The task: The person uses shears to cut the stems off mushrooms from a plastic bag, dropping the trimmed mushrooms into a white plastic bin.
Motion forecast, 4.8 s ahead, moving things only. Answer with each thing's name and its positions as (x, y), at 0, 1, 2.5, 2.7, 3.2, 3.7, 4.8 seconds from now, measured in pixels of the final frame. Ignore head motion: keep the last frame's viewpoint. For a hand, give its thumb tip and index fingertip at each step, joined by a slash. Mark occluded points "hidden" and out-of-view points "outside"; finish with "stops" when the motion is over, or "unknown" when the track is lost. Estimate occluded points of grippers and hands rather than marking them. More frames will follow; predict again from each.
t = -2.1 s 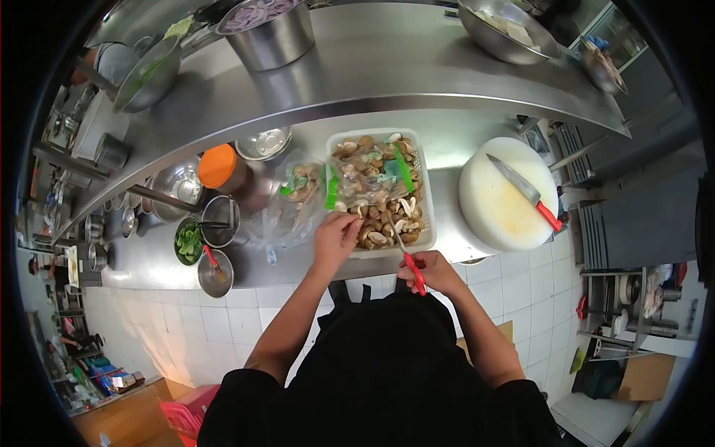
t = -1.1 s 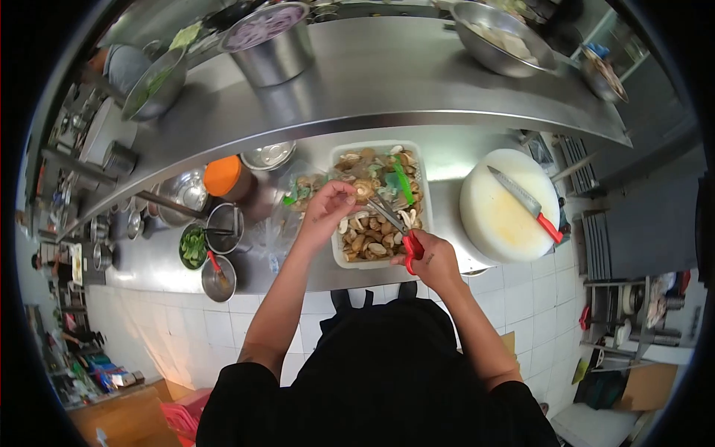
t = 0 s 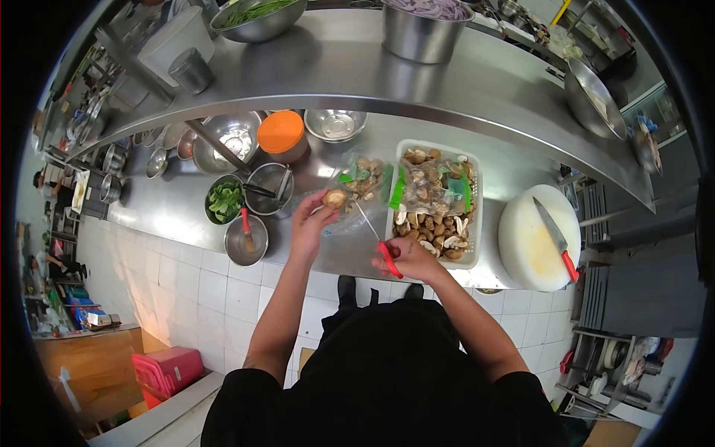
red-handled kitchen shears: (380, 242) (470, 273) (399, 224) (379, 227) (396, 240) (446, 266) (475, 261)
clear plastic mushroom bag with green ends: (430, 189) (430, 189) (430, 189) (430, 189) (430, 189) (430, 189) (446, 193)
brown shiitake mushroom: hidden hidden (368, 192) (349, 199) (364, 187) (429, 224) hidden
left hand: (331, 203)/(328, 192) (449, 197)/(453, 192) (359, 192)/(364, 189) (339, 197)/(344, 197) (360, 191)/(359, 184) (432, 233)/(426, 228) (454, 192)/(461, 176)
right hand: (371, 262)/(383, 262) (458, 293)/(460, 284) (393, 253)/(412, 241) (375, 253)/(394, 244) (388, 260)/(397, 254) (435, 283)/(439, 279) (464, 273)/(463, 270)

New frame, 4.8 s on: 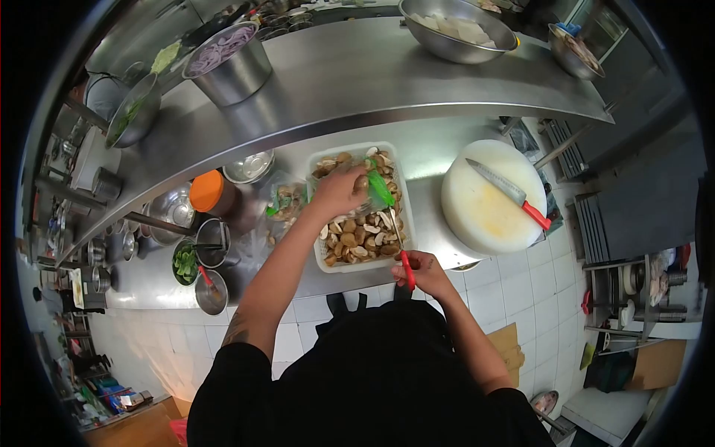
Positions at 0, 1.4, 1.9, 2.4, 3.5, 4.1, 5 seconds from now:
red-handled kitchen shears: (403, 253) (292, 262) (329, 262) (378, 266) (394, 266) (365, 225) (318, 237)
clear plastic mushroom bag with green ends: (370, 190) (355, 194) stops
brown shiitake mushroom: hidden (261, 242) (307, 240) hidden hidden hidden hidden
brown shiitake mushroom: hidden hidden hidden hidden (347, 172) (334, 178) (278, 217)
left hand: (360, 191)/(363, 172) (253, 243)/(258, 240) (303, 240)/(303, 236) (322, 240)/(320, 235) (342, 182)/(346, 166) (333, 184)/(335, 168) (267, 216)/(275, 209)
right hand: (391, 269)/(397, 264) (289, 285)/(309, 279) (322, 282)/(333, 277) (371, 289)/(377, 281) (383, 289)/(391, 272) (352, 247)/(370, 247) (321, 266)/(336, 246)

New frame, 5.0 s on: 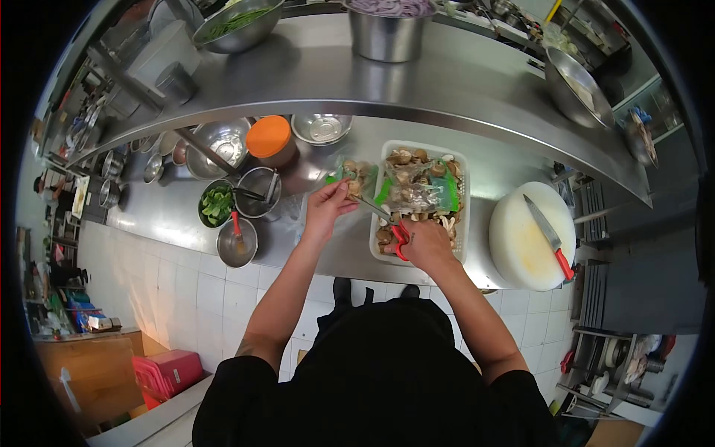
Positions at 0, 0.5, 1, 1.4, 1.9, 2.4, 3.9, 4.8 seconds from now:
red-handled kitchen shears: (391, 221) (362, 233) (356, 235) (340, 231) (371, 245) (436, 259) (441, 263) (430, 238)
brown shiitake mushroom: (353, 189) (333, 199) (330, 199) (313, 204) (337, 197) (429, 224) hidden hidden
left hand: (343, 184)/(350, 179) (325, 194)/(332, 195) (321, 198)/(324, 193) (303, 200)/(309, 195) (334, 197)/(332, 190) (424, 223)/(419, 219) (432, 188)/(436, 177) (391, 202)/(389, 189)
right hand: (387, 250)/(406, 236) (357, 256)/(378, 253) (346, 254)/(365, 256) (343, 229)/(334, 248) (359, 261)/(366, 253) (425, 273)/(427, 270) (427, 280)/(437, 271) (416, 264)/(439, 256)

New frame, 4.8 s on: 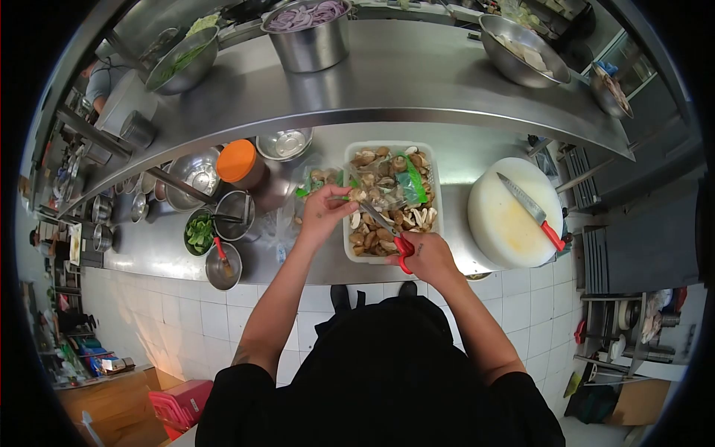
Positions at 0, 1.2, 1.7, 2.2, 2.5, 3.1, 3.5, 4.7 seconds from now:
red-handled kitchen shears: (395, 234) (317, 242) (317, 239) (316, 233) (311, 239) (423, 257) (436, 261) (419, 242)
brown shiitake mushroom: (357, 197) (290, 218) (289, 220) (285, 213) (290, 205) (356, 225) hidden hidden
left hand: (353, 204)/(350, 191) (280, 217)/(288, 216) (281, 217)/(286, 216) (278, 214)/(282, 208) (288, 207)/(286, 200) (353, 227)/(352, 218) (386, 188)/(394, 182) (383, 189)/(389, 181)
right hand: (385, 261)/(409, 250) (310, 256)/(329, 260) (312, 267)/(337, 259) (312, 232)/(314, 249) (310, 236)/(314, 257) (409, 271)/(410, 266) (424, 275)/(426, 267) (406, 258)/(417, 255)

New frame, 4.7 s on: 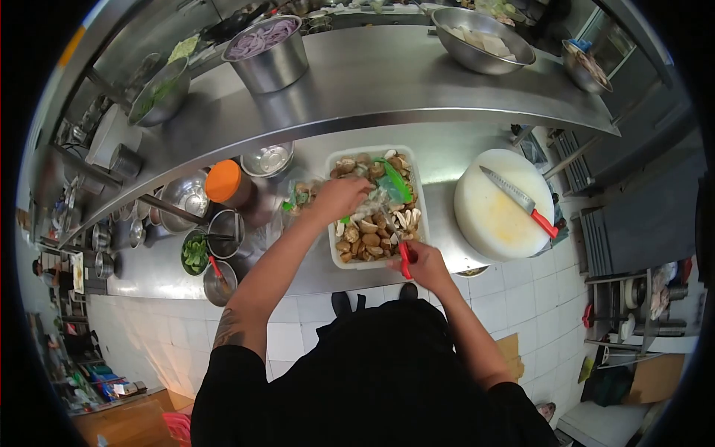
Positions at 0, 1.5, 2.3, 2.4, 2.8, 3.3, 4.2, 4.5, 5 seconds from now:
red-handled kitchen shears: (401, 244) (325, 238) (339, 242) (350, 242) (391, 259) (444, 261) (424, 266) (390, 230) (377, 229)
clear plastic mushroom bag with green ends: (378, 189) (372, 196) (372, 196) (372, 196) (372, 196) (372, 196) (373, 180) (371, 194) (360, 196)
brown shiitake mushroom: hidden (289, 226) (317, 215) (327, 218) (369, 228) hidden hidden hidden hidden
brown shiitake mushroom: hidden hidden hidden hidden hidden hidden hidden (347, 165) (332, 165)
left hand: (362, 195)/(367, 187) (278, 220)/(285, 222) (308, 219)/(303, 215) (320, 220)/(316, 218) (366, 229)/(362, 226) (403, 231)/(411, 227) (352, 185)/(356, 181) (345, 189)/(349, 183) (324, 169)/(325, 166)
right hand: (389, 260)/(401, 257) (331, 265)/(343, 246) (331, 262)/(341, 256) (339, 263)/(350, 257) (379, 279)/(386, 273) (432, 274)/(434, 266) (412, 286)/(420, 273) (390, 226)/(378, 239) (374, 218)/(369, 240)

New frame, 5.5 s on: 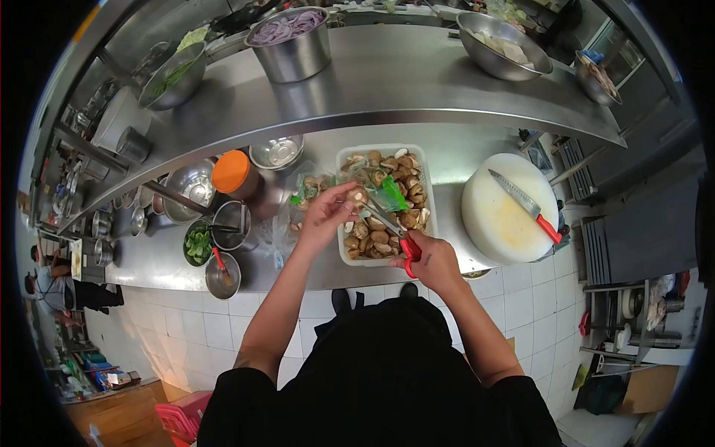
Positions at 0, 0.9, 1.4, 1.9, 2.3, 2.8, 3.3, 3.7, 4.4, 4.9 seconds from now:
red-handled kitchen shears: (401, 235) (400, 222) (379, 237) (393, 250) (406, 257) (429, 268) (430, 266) (433, 216) (400, 209) (397, 233)
brown shiitake mushroom: (357, 197) (378, 180) (359, 200) (358, 197) (387, 225) hidden hidden hidden hidden hidden
brown shiitake mushroom: hidden hidden hidden hidden hidden hidden hidden hidden (360, 168) (358, 195)
left hand: (351, 203)/(353, 185) (370, 175)/(371, 173) (358, 191)/(357, 191) (352, 198)/(351, 191) (386, 227)/(381, 221) (384, 242)/(386, 235) (376, 186)/(376, 179) (381, 186)/(376, 170) (355, 173)/(356, 157) (358, 207)/(354, 185)
right hand: (390, 264)/(411, 245) (388, 246)/(412, 240) (367, 255)/(385, 258) (384, 263)/(384, 255) (395, 275)/(400, 268) (420, 287)/(421, 276) (421, 286)/(424, 272) (415, 225)/(425, 217) (386, 227)/(407, 219) (386, 261)/(409, 247)

